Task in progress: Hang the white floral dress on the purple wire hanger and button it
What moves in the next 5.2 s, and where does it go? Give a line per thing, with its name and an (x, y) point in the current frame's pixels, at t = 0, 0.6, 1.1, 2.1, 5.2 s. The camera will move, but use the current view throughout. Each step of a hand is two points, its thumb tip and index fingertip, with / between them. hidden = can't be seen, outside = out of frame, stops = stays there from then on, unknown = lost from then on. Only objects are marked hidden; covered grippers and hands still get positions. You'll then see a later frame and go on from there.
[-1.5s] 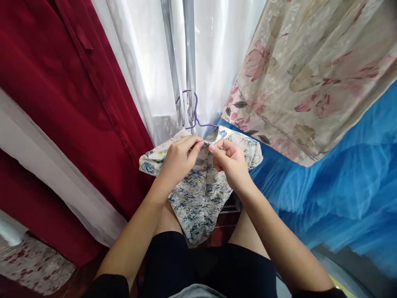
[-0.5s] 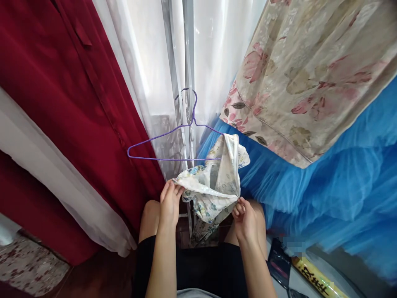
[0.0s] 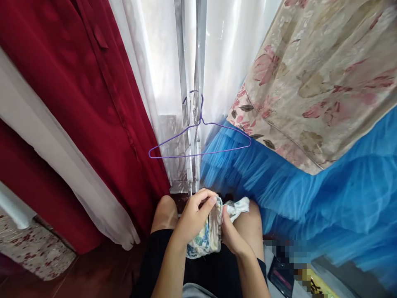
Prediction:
white floral dress: (210, 232) (218, 231) (189, 196) (198, 186) (176, 201)
purple wire hanger: (202, 121) (202, 121) (202, 121) (202, 121) (183, 125)
left hand: (217, 196)/(221, 201) (195, 244)/(187, 245) unknown
right hand: (225, 204)/(206, 200) (233, 227)/(227, 226) (221, 168)/(213, 156) (239, 167)/(244, 140) (204, 214)/(203, 214)

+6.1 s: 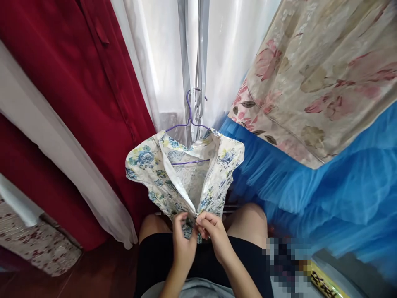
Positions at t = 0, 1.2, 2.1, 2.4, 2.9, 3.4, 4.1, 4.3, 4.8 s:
white floral dress: (185, 182) (190, 190) (201, 193) (211, 219) (225, 241) (224, 178) (193, 177) (192, 173) (192, 178)
left hand: (191, 225)/(186, 216) (184, 156)/(185, 145) (161, 178)/(167, 181) (216, 195)/(221, 198) (218, 236)/(225, 234) (197, 195)/(192, 200) (140, 150)/(142, 150) (149, 126)/(152, 125) (162, 132)/(169, 126)
right hand: (197, 218)/(199, 227) (195, 149)/(197, 155) (215, 191)/(216, 198) (220, 192)/(210, 194) (230, 230)/(225, 232) (226, 130)/(228, 131) (211, 136)/(213, 138) (214, 137)/(212, 140) (241, 167)/(239, 176)

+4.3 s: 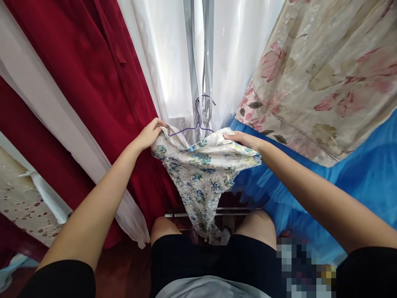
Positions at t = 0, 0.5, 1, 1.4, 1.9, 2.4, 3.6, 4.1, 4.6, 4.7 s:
white floral dress: (203, 174) (204, 178) (203, 180) (203, 197) (133, 230) (200, 172) (210, 188) (216, 176) stops
purple wire hanger: (198, 125) (199, 125) (191, 120) (148, 137) (177, 149) (217, 110) (214, 123) stops
left hand: (162, 131)/(164, 130) (175, 136)/(180, 131) (179, 134)/(178, 136) (154, 124)/(167, 135) (226, 138)/(228, 143) (164, 156)/(181, 151) (193, 210)/(189, 206) (218, 216)/(218, 210) (222, 210)/(225, 208) (222, 210)/(225, 208)
right hand: (223, 138)/(222, 141) (251, 166)/(250, 175) (250, 140)/(250, 139) (245, 176)/(251, 191) (216, 188)/(215, 158) (249, 156)/(252, 133) (226, 204)/(231, 220) (227, 208)/(230, 222) (228, 206)/(224, 216) (228, 206)/(224, 216)

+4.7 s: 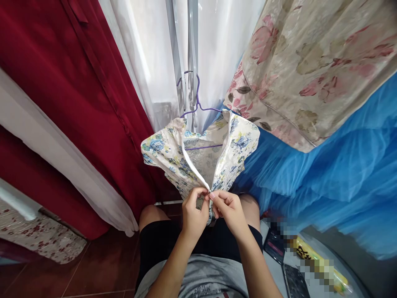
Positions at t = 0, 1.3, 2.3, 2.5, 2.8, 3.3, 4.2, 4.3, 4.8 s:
white floral dress: (200, 161) (198, 166) (199, 160) (200, 160) (200, 161) (201, 161) (217, 166) (222, 169) (216, 203)
left hand: (206, 196)/(208, 195) (198, 192)/(200, 192) (135, 136)/(139, 145) (139, 138)/(143, 142) (139, 134)/(143, 141) unknown
right hand: (211, 193)/(207, 202) (205, 125)/(199, 134) (194, 162)/(195, 172) (196, 164)/(197, 175) (188, 163)/(187, 172) (184, 159)/(181, 167) (236, 170)/(233, 172) (236, 172)/(234, 173) (225, 180)/(212, 186)

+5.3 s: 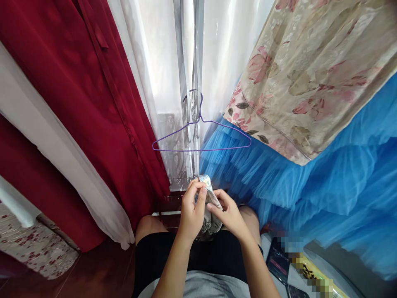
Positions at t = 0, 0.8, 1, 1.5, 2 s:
white floral dress: (209, 211) (211, 220) (210, 215) (185, 190) (183, 185)
left hand: (206, 190)/(210, 192) (195, 222)/(190, 222) (182, 217)/(178, 216) (153, 163)/(154, 162) (179, 147)/(173, 147)
right hand: (207, 205)/(208, 198) (227, 211)/(220, 198) (221, 199)/(225, 200) (207, 158)/(200, 151) (210, 163)/(202, 154)

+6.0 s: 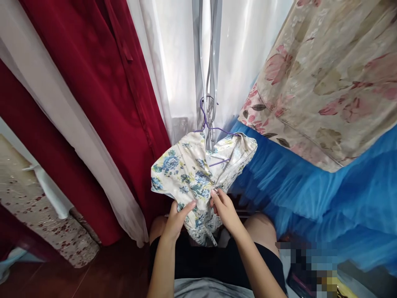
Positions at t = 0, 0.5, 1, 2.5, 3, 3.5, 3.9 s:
white floral dress: (200, 184) (201, 182) (201, 177) (206, 174) (220, 220) (245, 236) (241, 197)
left hand: (192, 203)/(186, 192) (183, 202)/(177, 200) (210, 205)/(212, 206) unknown
right hand: (211, 193)/(212, 202) (214, 204)/(212, 216) (208, 182)/(205, 190) (204, 184)/(205, 195) (226, 197)/(218, 203) (250, 231)/(256, 232) (262, 151)/(263, 154)

